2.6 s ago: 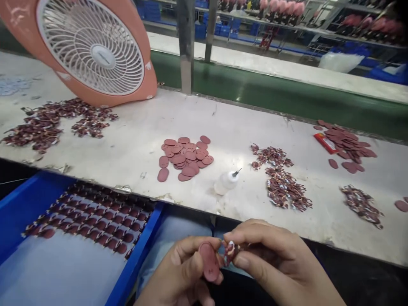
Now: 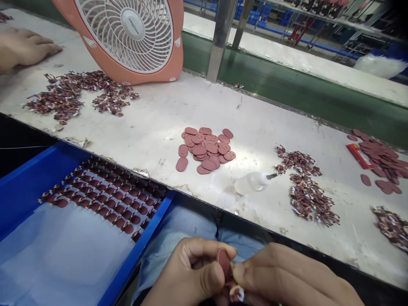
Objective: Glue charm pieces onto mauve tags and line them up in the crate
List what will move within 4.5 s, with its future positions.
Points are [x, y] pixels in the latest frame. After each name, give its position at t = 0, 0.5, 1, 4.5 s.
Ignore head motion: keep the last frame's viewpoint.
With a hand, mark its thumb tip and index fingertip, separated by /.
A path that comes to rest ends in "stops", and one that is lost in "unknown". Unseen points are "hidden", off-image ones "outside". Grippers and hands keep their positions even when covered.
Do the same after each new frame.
mauve oval tag: [223, 270] [225, 278] [215, 276] [58, 209]
red and white charm piece: [236, 293] [236, 304] [222, 302] [49, 207]
left hand: [227, 268]/[234, 258] [226, 271]/[234, 261] [214, 258]/[229, 277] [152, 194]/[138, 168]

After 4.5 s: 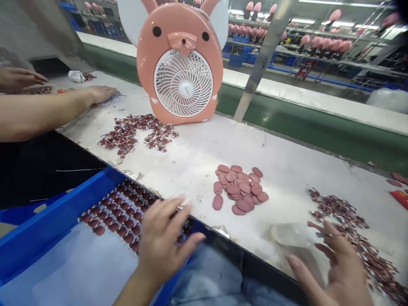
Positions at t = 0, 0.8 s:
clear glue bottle with needle tip: [295, 235] [325, 292]
mauve oval tag: [217, 202] [274, 295]
left hand: [194, 231]/[187, 205] outside/[277, 287]
right hand: [291, 251]/[321, 226] [295, 295]/[284, 273]

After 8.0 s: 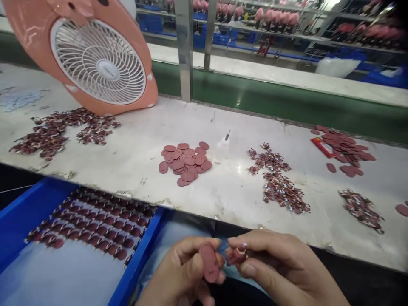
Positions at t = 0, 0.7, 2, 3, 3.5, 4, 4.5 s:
red and white charm piece: [237, 254] [210, 255] [203, 256] [198, 282] [200, 281] [201, 280] [196, 275]
right hand: [241, 265]/[234, 245] [220, 266]/[205, 260] [219, 260]/[210, 269] unknown

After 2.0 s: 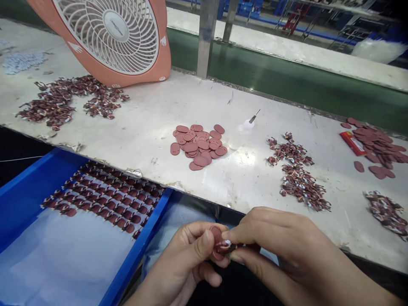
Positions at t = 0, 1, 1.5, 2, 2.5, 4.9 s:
mauve oval tag: [217, 243] [223, 252] [222, 250] [222, 248] [216, 245] [80, 223]
red and white charm piece: [226, 246] [226, 276] [226, 275] [226, 273] [220, 266] [61, 224]
left hand: [216, 230]/[227, 238] [222, 252]/[227, 245] unknown

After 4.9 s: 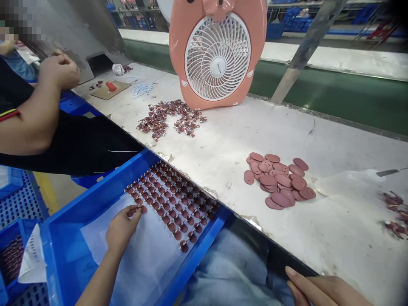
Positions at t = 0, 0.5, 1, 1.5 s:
clear glue bottle with needle tip: [365, 179] [365, 179] [365, 179] [354, 183]
red and white charm piece: [136, 208] [138, 206] [144, 209] [160, 215]
left hand: [141, 209]/[136, 209] [142, 208]/[137, 207] [165, 201]/[153, 185] [282, 224]/[287, 217]

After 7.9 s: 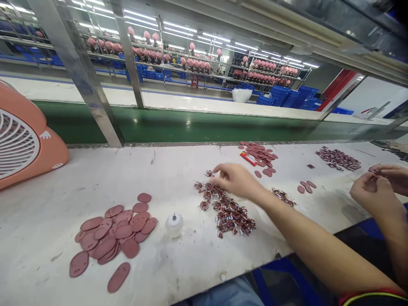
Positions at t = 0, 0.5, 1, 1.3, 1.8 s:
red and white charm piece: hidden [215, 215] outside outside outside
right hand: [212, 178]/[215, 174] [211, 217]/[208, 210] outside outside outside

